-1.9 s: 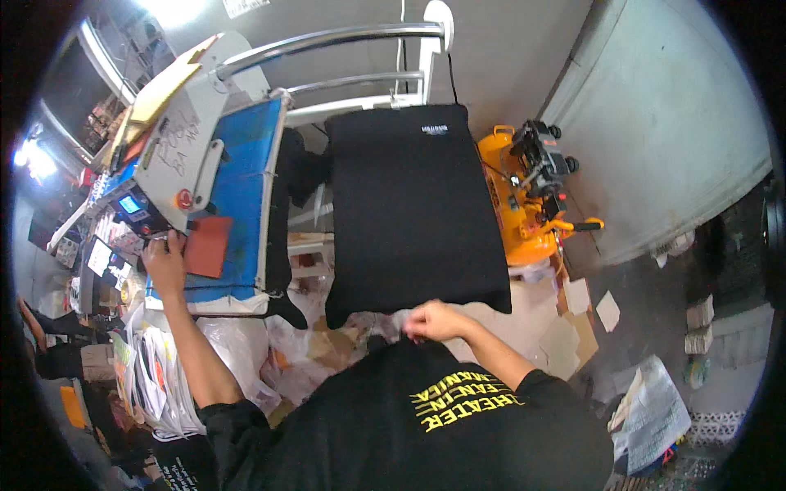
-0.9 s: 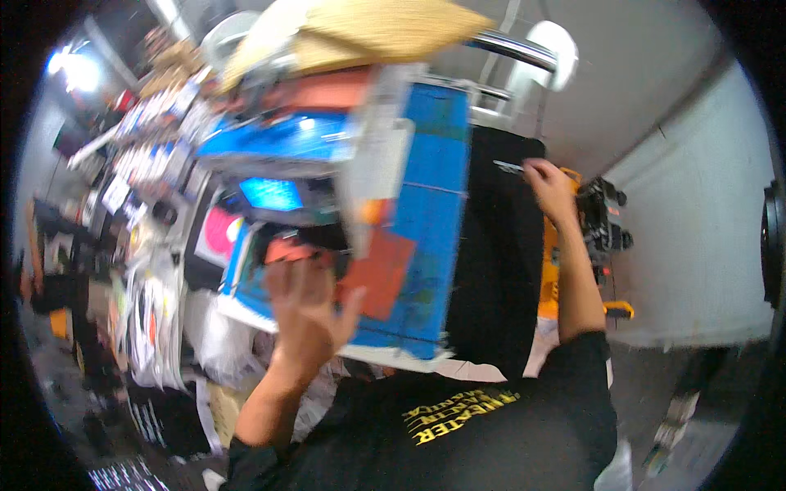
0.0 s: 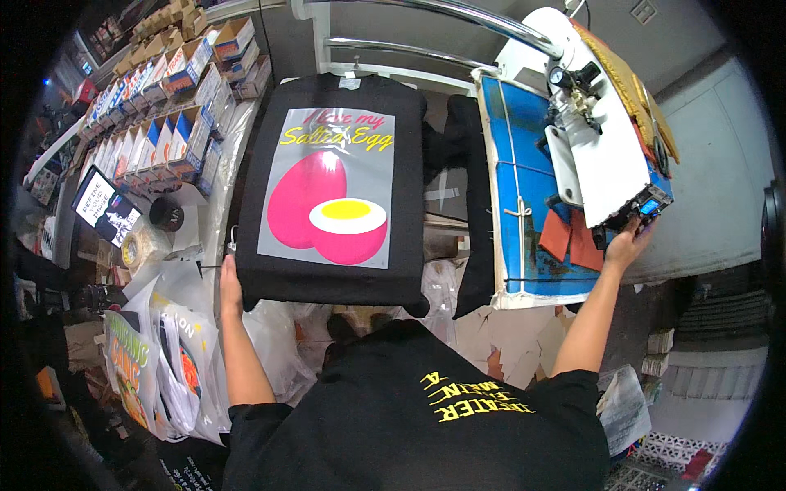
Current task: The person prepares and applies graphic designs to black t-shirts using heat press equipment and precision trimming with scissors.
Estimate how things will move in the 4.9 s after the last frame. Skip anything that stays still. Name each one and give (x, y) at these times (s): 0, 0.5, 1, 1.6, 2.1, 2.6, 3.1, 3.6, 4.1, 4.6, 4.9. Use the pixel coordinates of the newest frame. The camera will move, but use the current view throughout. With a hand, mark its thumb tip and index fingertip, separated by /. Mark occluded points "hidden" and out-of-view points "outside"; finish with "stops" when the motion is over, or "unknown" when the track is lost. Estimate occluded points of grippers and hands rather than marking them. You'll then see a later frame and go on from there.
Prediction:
black Salted Egg t-shirt: (334, 190) (320, 199) outside hidden outside outside outside hidden hidden hidden hidden
plain black t-shirt: hidden hidden hidden hidden hidden hidden hidden (134, 350) (138, 352) (288, 398) (365, 377)
Sinigang Gang transfer sheets: (138, 368) (138, 368) (138, 368) (138, 368) (138, 368) (138, 368) (123, 371) (96, 328) (116, 355) (139, 350) (139, 350)
left hand: (225, 255)/(237, 251) (196, 267)/(201, 267) (278, 465)/(291, 449) unknown
right hand: (639, 214)/(655, 214) (461, 271)/(469, 246) (293, 436)/(282, 423) unknown

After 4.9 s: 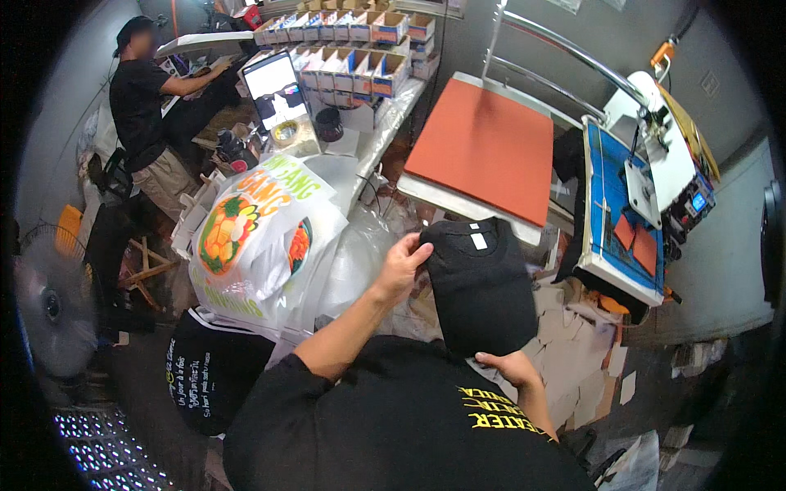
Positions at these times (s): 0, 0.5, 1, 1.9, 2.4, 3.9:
plain black t-shirt: (481, 287) (502, 324) (478, 341) (472, 299) (461, 246) (471, 198)
left hand: (429, 246)/(434, 241) (499, 317)/(511, 313) (457, 291)/(471, 289) (467, 252)/(471, 245) (391, 177)/(396, 173) (382, 165)/(373, 176)
right hand: (485, 360)/(488, 344) (527, 327)/(528, 317) (546, 398)/(540, 393) (510, 321)/(518, 319) (555, 281)/(557, 275) (557, 239)/(544, 245)

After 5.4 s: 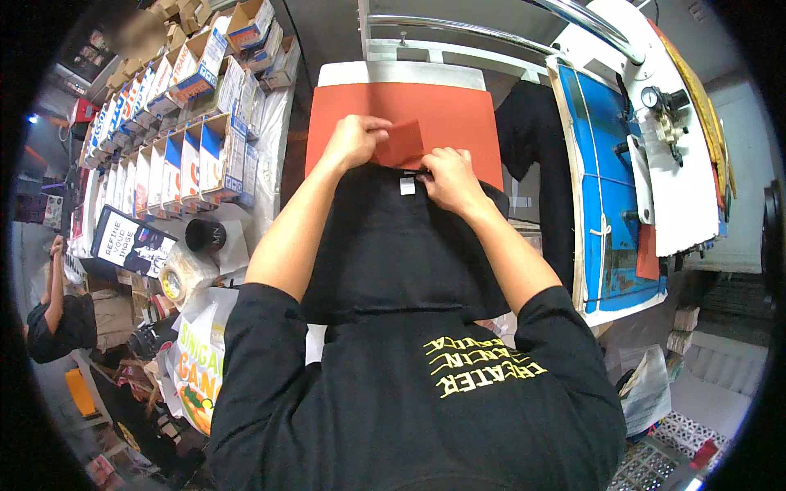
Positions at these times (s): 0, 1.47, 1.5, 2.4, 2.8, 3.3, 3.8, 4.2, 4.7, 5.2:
left hand: (382, 137)/(385, 129) (365, 203)/(361, 182) (340, 200)/(335, 181) (119, 198)/(123, 201) (120, 196)/(124, 197) (123, 200)/(123, 204) (123, 197)/(124, 197) (112, 195)/(112, 191) (112, 189)/(108, 192) (111, 189)/(109, 193)
right hand: (424, 180)/(425, 172) (406, 210)/(412, 185) (406, 206)/(413, 182) (425, 196)/(438, 177) stops

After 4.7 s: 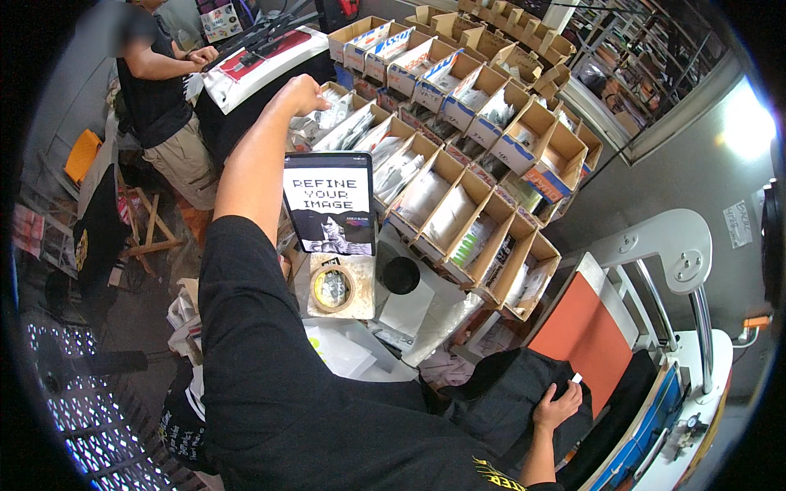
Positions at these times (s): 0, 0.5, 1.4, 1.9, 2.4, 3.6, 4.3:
left hand: (327, 109)/(317, 103) (325, 106)/(316, 104) (366, 106)/(351, 114) (372, 107)/(347, 119) (375, 103)/(349, 122) (317, 124)/(316, 116) (315, 94)/(315, 89)

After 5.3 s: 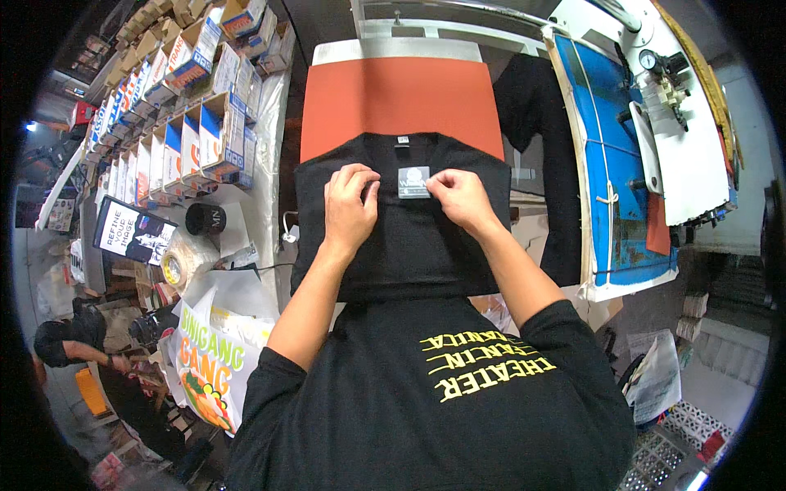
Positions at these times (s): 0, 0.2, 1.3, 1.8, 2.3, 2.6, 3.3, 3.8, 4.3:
small neck label transfer: (414, 183) (405, 177) (407, 165) stops
left hand: (377, 188)/(376, 179) (385, 194)/(381, 163) (385, 186)/(400, 172) (394, 188)/(389, 179) (390, 191)/(395, 176) (390, 190)/(394, 175) (389, 187)/(395, 175) (310, 207)/(312, 203) (292, 285)/(292, 281)
right hand: (427, 186)/(429, 190) (425, 169)/(432, 167) (422, 188)/(423, 178) (414, 191)/(425, 190) (414, 192)/(415, 175) (415, 191)/(415, 174) (414, 188)/(417, 175) (677, 226)/(683, 236) (658, 210)/(668, 220)

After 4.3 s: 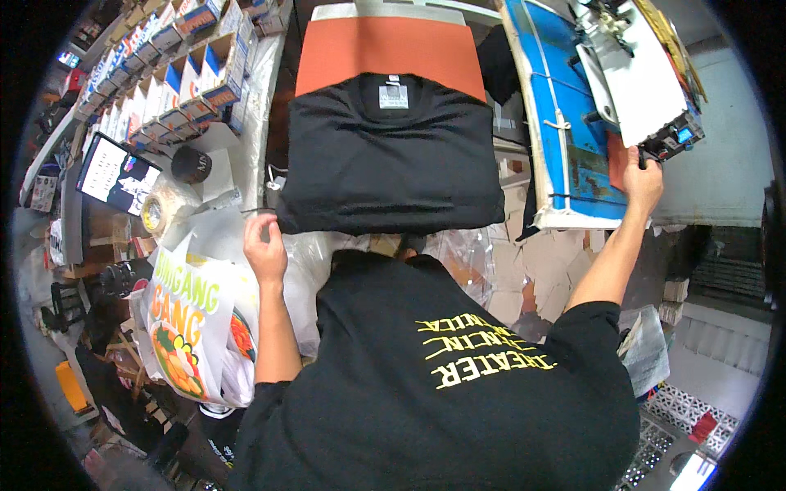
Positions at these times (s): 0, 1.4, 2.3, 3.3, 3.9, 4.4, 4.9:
heat press head with blue plate: (602, 98) (463, 64) stops
black Gold Rank t-shirt: (501, 74) (566, 138) (600, 259) (592, 263) (589, 130) (532, 141) (540, 146)
left hand: (271, 224)/(272, 219) (480, 279)/(473, 275) (617, 274)/(626, 259) (583, 228)/(592, 217) (575, 0)/outside (485, 27)/(479, 29) (516, 41)/(516, 33)
right hand: (629, 146)/(641, 160) (530, 201)/(532, 202) (663, 223)/(635, 230) (687, 265)/(687, 251) (678, 104)/(674, 101) (599, 81)/(594, 82) (594, 78)/(596, 72)

